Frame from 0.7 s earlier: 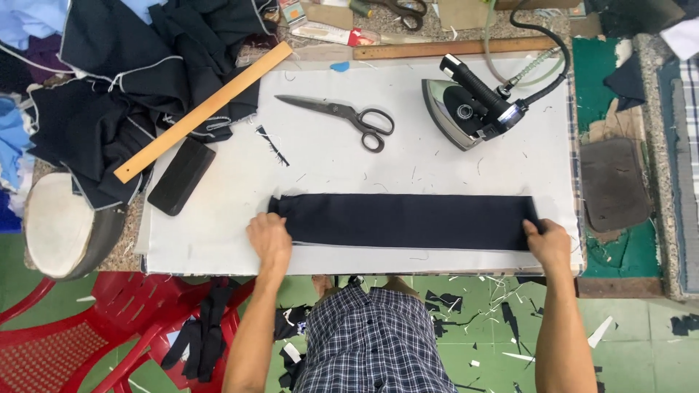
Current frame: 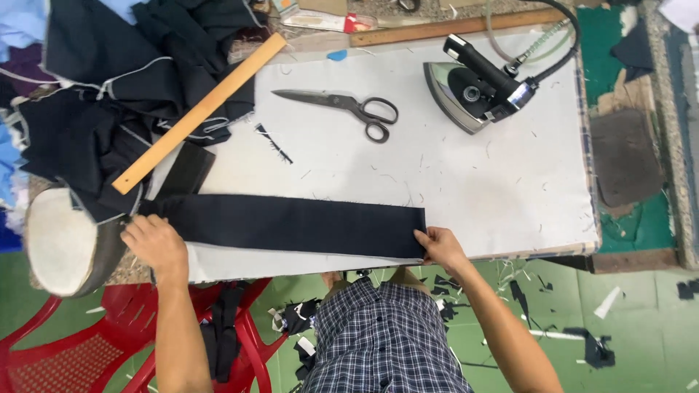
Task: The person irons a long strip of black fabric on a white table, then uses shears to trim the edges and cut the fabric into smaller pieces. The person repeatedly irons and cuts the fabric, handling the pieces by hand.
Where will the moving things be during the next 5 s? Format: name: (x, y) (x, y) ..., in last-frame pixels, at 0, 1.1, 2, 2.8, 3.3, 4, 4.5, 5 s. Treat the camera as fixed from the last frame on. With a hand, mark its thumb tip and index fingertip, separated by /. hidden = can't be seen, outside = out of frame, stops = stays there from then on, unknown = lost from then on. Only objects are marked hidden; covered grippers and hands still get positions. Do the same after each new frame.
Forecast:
long black fabric strip: (284, 225) (278, 222) (309, 222) stops
large metal tailor's shears: (344, 104) (407, 138) (472, 210) (457, 210) (449, 212) (427, 210) (411, 208) (392, 209)
left hand: (161, 218)/(153, 224) (434, 228)/(411, 228) (424, 217)/(419, 213) (424, 217)/(419, 214) (425, 218)/(420, 214) (425, 220)/(421, 217) (426, 223)/(420, 219) (425, 227)/(421, 222)
right hand: (415, 231)/(427, 245) (429, 164)/(425, 156) (509, 214)/(506, 221) (493, 216)/(490, 220) (487, 221)/(483, 223) (458, 218)/(456, 217) (440, 220)/(445, 215) (418, 217)/(433, 219)

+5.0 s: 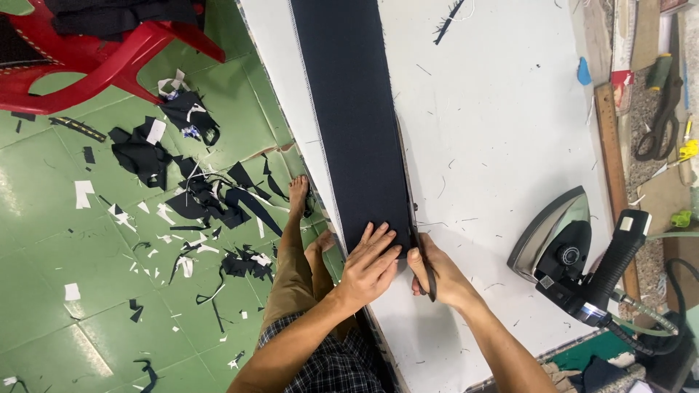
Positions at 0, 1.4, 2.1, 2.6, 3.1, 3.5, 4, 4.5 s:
long black fabric strip: (352, 100) (348, 83) (343, 64) (338, 59) (338, 59) (338, 59) (342, 49) (378, 227)
large metal tailor's shears: (413, 210) (409, 169) (441, 156) (512, 166) (528, 102) (522, 104) stops
left hand: (395, 256)/(401, 250) (390, 257)/(398, 253) (403, 264)/(403, 259) (290, 246)/(295, 237) (177, 44)/(190, 24) (294, 122)/(317, 89) (307, 164)/(345, 118) outside
right hand: (407, 244)/(401, 258) (414, 202)/(402, 223) (431, 195)/(424, 198) (476, 202)/(508, 199) (506, 162)/(520, 138) (374, 225)/(418, 268) (368, 226)/(363, 248) (431, 357)/(435, 354)

